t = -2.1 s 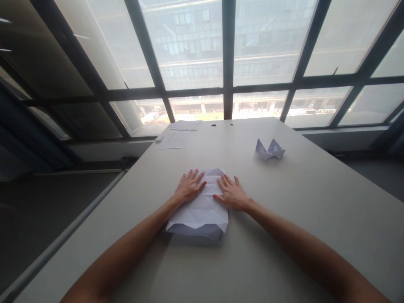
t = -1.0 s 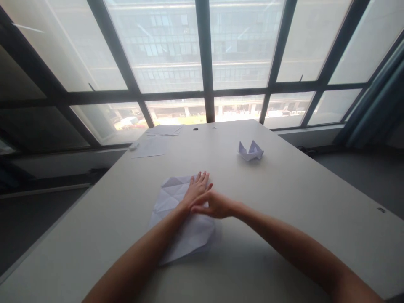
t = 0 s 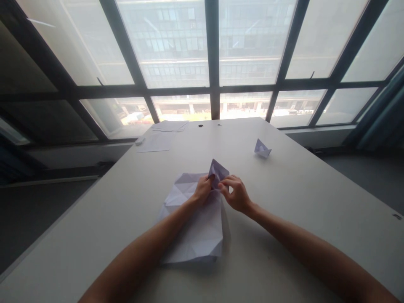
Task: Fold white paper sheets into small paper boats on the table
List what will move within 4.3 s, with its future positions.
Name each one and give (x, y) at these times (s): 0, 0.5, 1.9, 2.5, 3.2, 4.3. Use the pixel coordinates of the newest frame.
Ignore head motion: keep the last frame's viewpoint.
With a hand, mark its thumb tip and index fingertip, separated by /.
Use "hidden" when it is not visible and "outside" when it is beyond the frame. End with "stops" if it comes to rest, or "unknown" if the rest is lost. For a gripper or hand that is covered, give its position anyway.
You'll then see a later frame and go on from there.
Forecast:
white paper boat: (217, 173) (223, 180) (233, 184) (228, 175) (228, 176) (226, 177)
right hand: (220, 184)/(219, 188) (231, 172)/(228, 171) (245, 160)/(244, 165) (233, 169)/(231, 176) (235, 170)/(232, 175) (234, 173)/(237, 181)

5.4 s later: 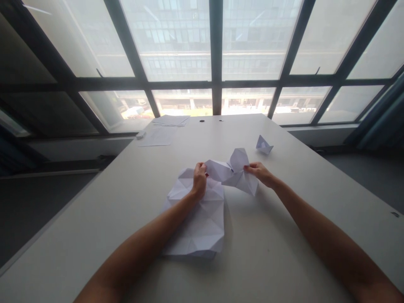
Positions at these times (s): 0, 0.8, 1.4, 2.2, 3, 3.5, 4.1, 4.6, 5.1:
white paper boat: (232, 172) (231, 167) (236, 162) (231, 162) (230, 175) (231, 180) (229, 172) (231, 170) (203, 179)
left hand: (206, 164)/(207, 167) (226, 176)/(224, 176) (224, 175)/(223, 175) (204, 164)/(205, 168) (218, 165)/(215, 166) (216, 165)/(217, 171) (207, 162)/(208, 168) (203, 154)/(203, 161) (170, 170)/(169, 162)
right hand: (243, 168)/(242, 172) (245, 162)/(244, 170) (249, 160)/(248, 168) (252, 160)/(250, 167) (244, 165)/(244, 170) (244, 161)/(247, 169) (252, 158)/(256, 167) (259, 153)/(265, 163) (234, 159)/(233, 160)

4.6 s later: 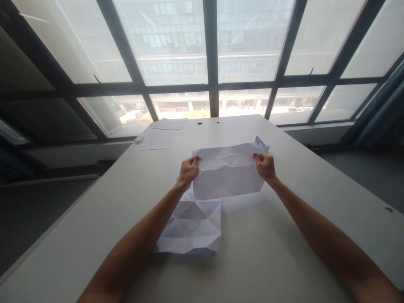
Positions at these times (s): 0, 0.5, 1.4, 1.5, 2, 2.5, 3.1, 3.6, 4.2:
white paper boat: (227, 171) (199, 184) (171, 229) (173, 226) (182, 217) (179, 213) (175, 206) (177, 204) (180, 206)
white paper boat: (261, 144) (261, 144) (261, 144) (261, 144) (261, 144) (261, 144) (261, 144) (260, 145) (247, 148)
left hand: (200, 156)/(201, 162) (168, 172)/(167, 164) (187, 209)/(192, 198) (199, 212)/(202, 195) (202, 209)/(203, 191) (191, 200)/(189, 186) (206, 173)/(197, 166) (204, 168)/(200, 162) (216, 169)/(217, 165)
right hand: (254, 154)/(261, 163) (230, 160)/(229, 161) (190, 178)/(192, 175) (193, 177)/(194, 173) (192, 185)/(192, 176) (190, 235)/(191, 206) (186, 245)/(183, 214) (252, 156)/(254, 147) (251, 159)/(250, 160)

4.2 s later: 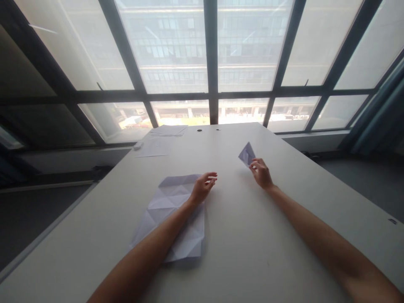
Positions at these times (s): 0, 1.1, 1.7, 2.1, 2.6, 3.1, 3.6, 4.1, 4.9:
white paper boat: (247, 156) (229, 196) (224, 198) (229, 191) (222, 189) (231, 177) stops
left hand: (216, 178)/(217, 174) (224, 186)/(224, 187) (226, 186)/(223, 185) (218, 180)/(219, 184) (212, 175)/(213, 177) (230, 192)/(228, 193) stops
right hand: (251, 167)/(250, 169) (234, 183)/(233, 189) (229, 190)/(232, 196) (235, 181)/(235, 187) (231, 188)/(227, 189) (242, 182)/(239, 174) (241, 184)/(238, 175) stops

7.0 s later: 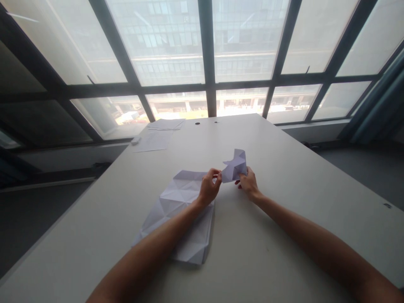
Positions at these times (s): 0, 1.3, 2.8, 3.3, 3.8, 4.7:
white paper boat: (235, 167) (229, 182) (236, 181) (231, 176) (227, 168) (232, 165)
left hand: (220, 174)/(221, 176) (221, 171)/(220, 182) (218, 169)/(222, 172) (216, 168)/(219, 171) (208, 164)/(212, 168) (209, 169)/(204, 157)
right hand: (240, 175)/(239, 171) (235, 173)/(235, 175) (247, 159)/(241, 167) (240, 170)/(238, 166) (245, 165)/(245, 167) (254, 160)/(255, 166)

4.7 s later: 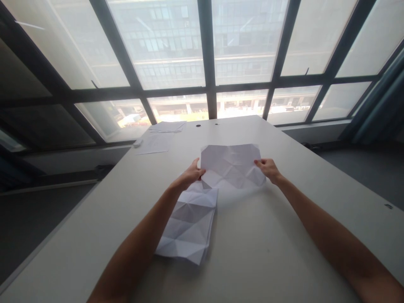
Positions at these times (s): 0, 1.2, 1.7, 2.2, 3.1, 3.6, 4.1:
white paper boat: (232, 167) (187, 216) (189, 212) (188, 208) (180, 204) (182, 203) (174, 208)
left hand: (209, 171)/(204, 159) (147, 241)/(154, 225) (199, 211)/(201, 194) (192, 205)/(193, 189) (193, 177)/(188, 169) (189, 174)/(190, 169) (194, 186)/(193, 174)
right hand: (254, 161)/(255, 167) (201, 181)/(202, 177) (190, 179)/(188, 171) (196, 181)/(200, 171) (189, 217)/(184, 204) (203, 196)/(203, 182) (238, 174)/(238, 167)

